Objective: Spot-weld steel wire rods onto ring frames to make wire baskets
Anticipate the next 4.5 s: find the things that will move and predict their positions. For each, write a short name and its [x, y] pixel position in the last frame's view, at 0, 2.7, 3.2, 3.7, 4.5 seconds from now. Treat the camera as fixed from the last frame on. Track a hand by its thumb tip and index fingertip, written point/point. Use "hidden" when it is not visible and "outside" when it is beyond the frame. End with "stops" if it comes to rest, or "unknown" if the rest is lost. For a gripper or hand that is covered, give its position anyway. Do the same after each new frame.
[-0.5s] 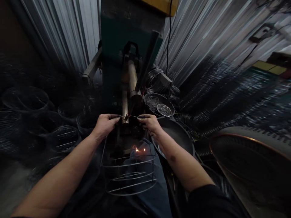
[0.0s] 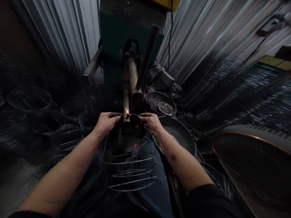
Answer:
wire basket with tall loop handle: [130, 161] hidden hidden [116, 142] [113, 135]
right hand: [137, 117]/[140, 116] [166, 144]/[168, 145] unknown

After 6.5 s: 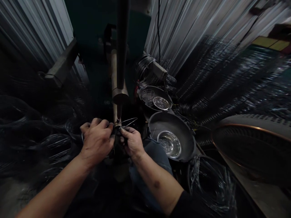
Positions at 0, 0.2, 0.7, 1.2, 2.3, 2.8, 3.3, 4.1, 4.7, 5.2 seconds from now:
wire basket with tall loop handle: [107, 134] [106, 133] [106, 134] [105, 134] [116, 197] [114, 186] [117, 185] [109, 161] [112, 146] [107, 136]
left hand: [113, 133]/[113, 128] [113, 130]/[113, 127] [114, 127]/[113, 127] [113, 123]/[111, 122] [114, 203]/[117, 180] [112, 190]/[114, 175] [117, 191]/[118, 175] [111, 159]/[109, 150] [114, 145]/[115, 137] [114, 131]/[113, 128]
right hand: [119, 129]/[121, 130] [119, 125]/[121, 126] [120, 124]/[121, 125] [112, 144]/[114, 140] [129, 193]/[131, 187] unknown

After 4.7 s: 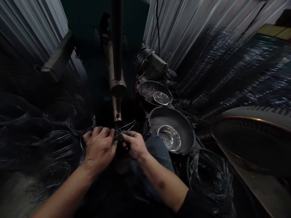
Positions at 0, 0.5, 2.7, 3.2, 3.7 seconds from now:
wire basket with tall loop handle: [111, 139] [106, 130] hidden hidden hidden
round wire ring frame: [51, 180] [51, 180] [51, 180] [51, 180] [47, 189]
left hand: [114, 138]/[114, 131] [114, 125]/[113, 123] unknown
right hand: [121, 135]/[122, 135] [119, 120]/[121, 122] unknown

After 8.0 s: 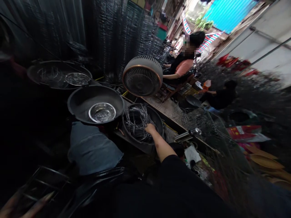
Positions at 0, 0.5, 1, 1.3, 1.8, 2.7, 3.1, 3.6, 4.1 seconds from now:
round wire ring frame: hidden hidden [32, 199] [16, 209] outside outside outside outside outside
U-shaped steel wire rod: [142, 127] [156, 123] [99, 130] [89, 135] [47, 101] outside outside outside outside
right hand: [143, 128]/[145, 128] [163, 120]/[165, 122] [107, 134]/[111, 132] [100, 138]/[105, 135] [48, 101]/[59, 99] outside/[5, 112] outside/[4, 109] outside outside

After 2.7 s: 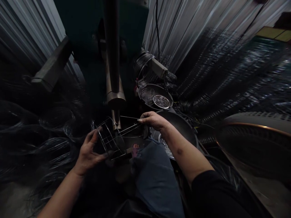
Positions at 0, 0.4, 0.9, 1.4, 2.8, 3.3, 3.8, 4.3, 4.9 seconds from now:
round wire ring frame: [110, 139] [110, 137] [109, 134] [110, 134] [111, 133] [108, 132] [108, 130] [110, 129] [111, 131]
U-shaped steel wire rod: [134, 122] [134, 119] [133, 115] [134, 114] [136, 120] [130, 117] [130, 115] stops
left hand: [110, 151]/[99, 129] [109, 147]/[100, 125] [110, 144]/[101, 122] [110, 143]/[101, 121] [110, 144]/[99, 121] [108, 141]/[98, 119] [108, 139]/[99, 117] [108, 137]/[100, 117] [109, 139]/[102, 118]
right hand: [137, 121]/[142, 121] [137, 118]/[141, 118] [136, 115]/[140, 116] [135, 113]/[140, 114] [146, 125]/[148, 124] [133, 120]/[136, 118] [133, 117]/[136, 116] stops

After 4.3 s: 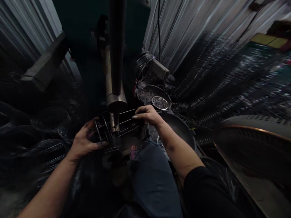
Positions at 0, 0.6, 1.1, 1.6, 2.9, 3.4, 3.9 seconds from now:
round wire ring frame: [108, 132] [109, 133] [111, 160] [106, 180] [106, 181] [107, 180] [111, 162]
U-shaped steel wire rod: [130, 115] [131, 115] [135, 141] [135, 161] [133, 146] [131, 145] [137, 139]
left hand: [106, 140]/[97, 118] [107, 142]/[100, 120] [107, 170]/[95, 146] [104, 212]/[95, 179] unknown
right hand: [132, 117]/[135, 116] [133, 118]/[136, 116] [137, 155]/[138, 149] [108, 174]/[111, 174] [124, 156]/[127, 147] [121, 157]/[125, 150] [131, 138]/[134, 138]

